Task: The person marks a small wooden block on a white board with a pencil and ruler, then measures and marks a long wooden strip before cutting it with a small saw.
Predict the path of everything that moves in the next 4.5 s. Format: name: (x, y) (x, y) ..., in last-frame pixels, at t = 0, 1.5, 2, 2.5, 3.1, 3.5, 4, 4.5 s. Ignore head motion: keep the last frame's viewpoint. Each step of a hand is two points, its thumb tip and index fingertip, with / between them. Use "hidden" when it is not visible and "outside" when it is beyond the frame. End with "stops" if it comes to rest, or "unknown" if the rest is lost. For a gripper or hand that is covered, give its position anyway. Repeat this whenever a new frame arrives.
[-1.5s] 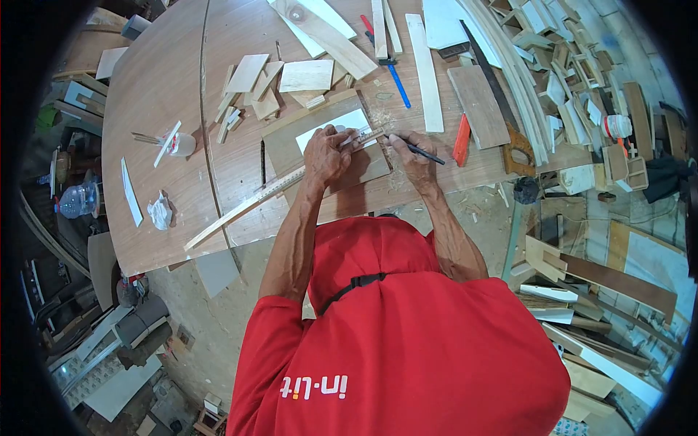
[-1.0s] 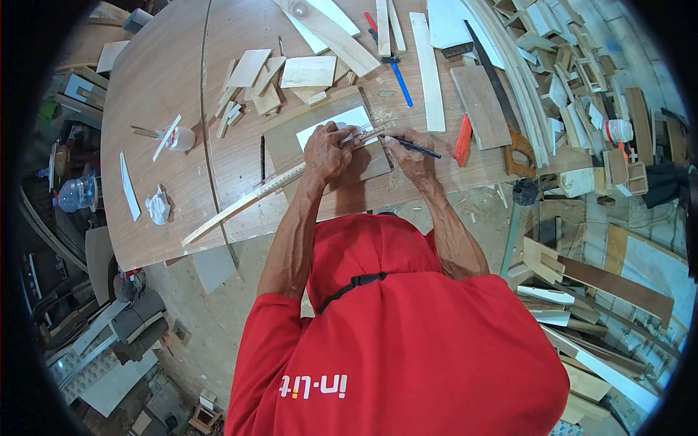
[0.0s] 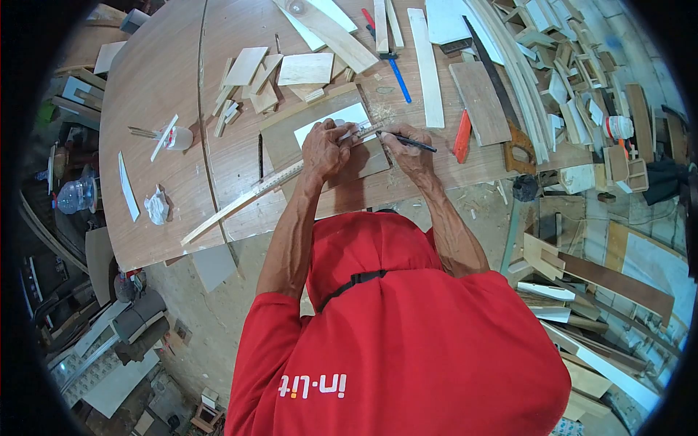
clear plastic ruler: (309, 162) (307, 149) (265, 137) (219, 154) (226, 155) stops
black marking pen: (410, 142) (426, 141) (422, 141) (414, 140) (412, 139) (444, 136) (402, 129) (402, 131)
left hand: (352, 140)/(352, 126) (344, 132)/(341, 115) (294, 110)/(292, 104) (234, 123)/(232, 123) (324, 147)/(318, 127) (355, 147)/(351, 129) (356, 151)/(355, 138) (353, 162)/(355, 144)
right hand: (387, 136)/(385, 132) (409, 124)/(404, 117) (406, 124)/(399, 119) (398, 126)/(397, 115) (401, 123)/(399, 113) (439, 128)/(438, 128) (397, 133)/(403, 137) (388, 141)/(392, 141)

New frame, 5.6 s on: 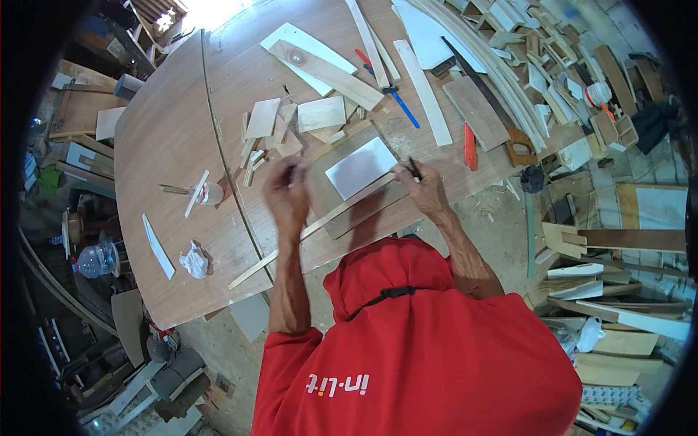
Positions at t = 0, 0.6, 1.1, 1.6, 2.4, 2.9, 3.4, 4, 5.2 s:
long thin wooden strip: (314, 227) (314, 227) (314, 227) (317, 224) (330, 216) stops
clear plastic ruler: (290, 180) (432, 145) (430, 141) (405, 173) (409, 184) stops
black marking pen: (414, 170) (445, 180) (444, 181) (430, 206) (427, 214) (425, 218) (427, 214) stops
thin dark pencil: hidden (254, 217) (274, 185) (285, 184) stops
left hand: (300, 165)/(299, 160) (269, 211)/(259, 213) (273, 193)/(270, 192) (384, 187)/(379, 166) (394, 193)/(399, 175) (400, 191)/(400, 177) (399, 189)/(400, 172) stops
right hand: (399, 167)/(401, 171) (431, 176)/(426, 185) (429, 178)/(427, 189) (420, 199)/(417, 203) (420, 215)/(423, 191) (419, 220)/(422, 199) (420, 215)/(422, 193) stops

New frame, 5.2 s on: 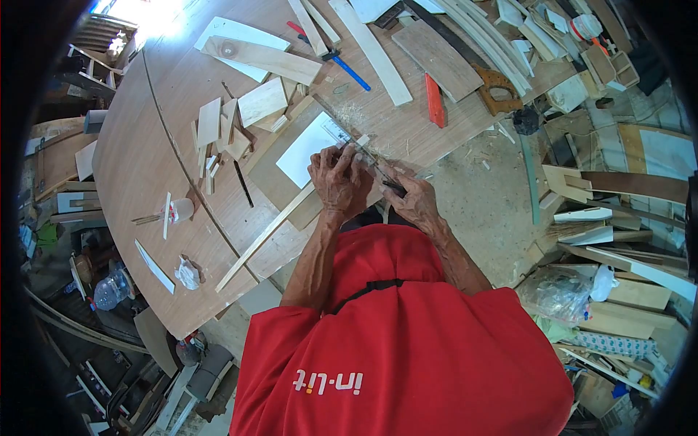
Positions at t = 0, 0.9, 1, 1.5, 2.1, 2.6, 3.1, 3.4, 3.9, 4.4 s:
long thin wooden strip: (290, 208) (288, 210) (288, 211) (287, 211) (287, 211) (287, 211) (286, 213) (278, 218) stops
clear plastic ruler: (366, 159) (371, 165) (373, 165) (369, 165) (366, 165) (366, 162) (397, 130) (327, 138) (235, 186) (241, 196)
black marking pen: (393, 186) (429, 173) (431, 167) (390, 154) (386, 153) (394, 177) (424, 152) (364, 151) (261, 173) (250, 180)
left hand: (357, 160)/(353, 145) (358, 162)/(354, 148) (358, 164)/(353, 148) (360, 161)/(354, 146) (361, 163)/(354, 147) (358, 162)/(353, 147) (349, 162)/(333, 144) (329, 160)/(310, 146) (246, 205)/(220, 196) (239, 217)/(230, 208)
right hand: (385, 191)/(383, 164) (409, 167)/(407, 154) (427, 151)/(419, 146) (379, 148)/(375, 141) (376, 146)/(372, 142) (382, 182)/(385, 168) (409, 155)/(413, 137) (354, 157)/(350, 139) (265, 172)/(254, 174) (253, 179)/(243, 181)

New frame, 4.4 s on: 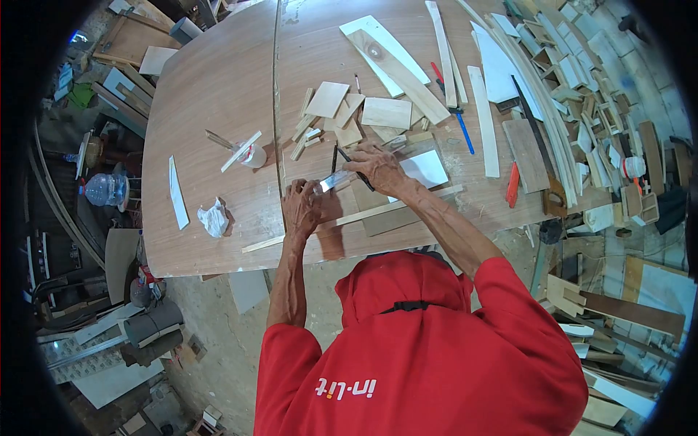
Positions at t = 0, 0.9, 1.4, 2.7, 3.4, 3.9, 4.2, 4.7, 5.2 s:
long thin wooden strip: (353, 217) (353, 217) (353, 217) (352, 222) (356, 221) (357, 221) (366, 218) stops
clear plastic ruler: (340, 178) (297, 197) (306, 166) stops
black marking pen: (356, 169) (371, 180) (365, 181) (335, 188) stops
white rectangular board: (416, 173) (416, 173) (416, 173) (411, 173) (421, 168) (402, 120) stops
left hand: (317, 195)/(314, 182) (296, 232)/(285, 232) (311, 196)/(299, 198) (414, 217)/(416, 201) (415, 219)/(414, 202) (418, 215)/(417, 202) (430, 213)/(431, 197) (443, 208)/(446, 197) (442, 204)/(445, 197)
right hand: (357, 170)/(347, 167) (367, 184)/(363, 173) (365, 189)/(356, 171) (435, 177)/(451, 156) (450, 161)/(449, 159) (431, 119)/(435, 120) (502, 164)/(504, 160) (516, 225)/(517, 218) (528, 193)/(537, 195)

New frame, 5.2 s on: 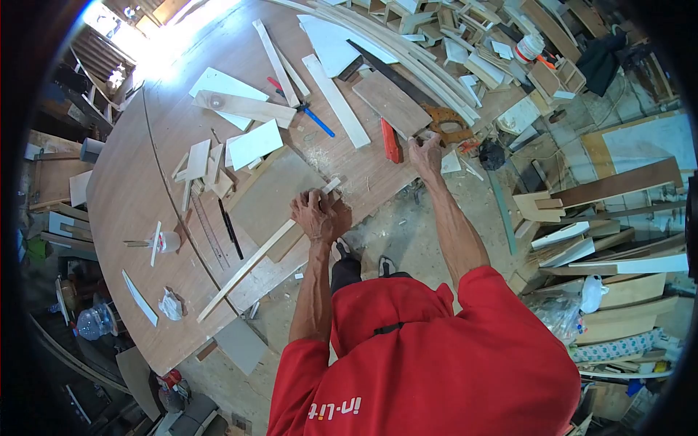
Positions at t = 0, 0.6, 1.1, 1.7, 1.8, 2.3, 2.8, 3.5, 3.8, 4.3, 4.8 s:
small saw with blue and red blade: (302, 107) (302, 107) (302, 107) (302, 107) (302, 107) (302, 107) (302, 107) (298, 106) (311, 112) (344, 134) (406, 113)
right hand: (411, 138)/(425, 133) (399, 131)/(411, 128) (365, 152)/(374, 138) (397, 154)/(407, 143) (415, 145)/(426, 132) (440, 145)/(443, 131) (351, 138)/(351, 127) (300, 115)/(308, 99) (308, 113)/(319, 101) (343, 140)/(338, 130) (400, 122)/(393, 107)

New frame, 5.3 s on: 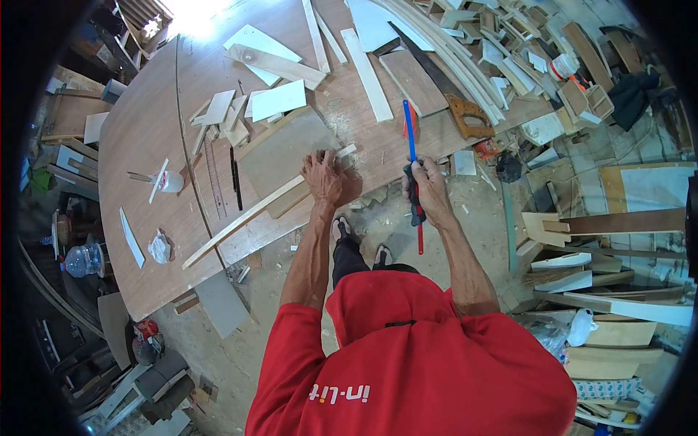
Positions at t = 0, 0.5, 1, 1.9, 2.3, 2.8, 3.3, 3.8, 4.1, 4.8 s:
small saw with blue and red blade: (414, 180) (387, 188) (380, 191) (379, 192) (379, 195) (378, 192) (378, 193) (380, 198) (378, 194) (372, 187)
left hand: (337, 164)/(334, 151) (339, 162)/(336, 149) (340, 164)/(338, 151) (344, 153)/(336, 154) stops
right hand: (411, 166)/(404, 164) (387, 191)/(385, 165) (382, 198)/(383, 168) (382, 205)/(382, 185) (381, 206)/(381, 188) (379, 208)/(381, 188) (380, 206)/(380, 187) (380, 211)/(381, 192) (379, 208)/(380, 187) (374, 200)/(375, 183)

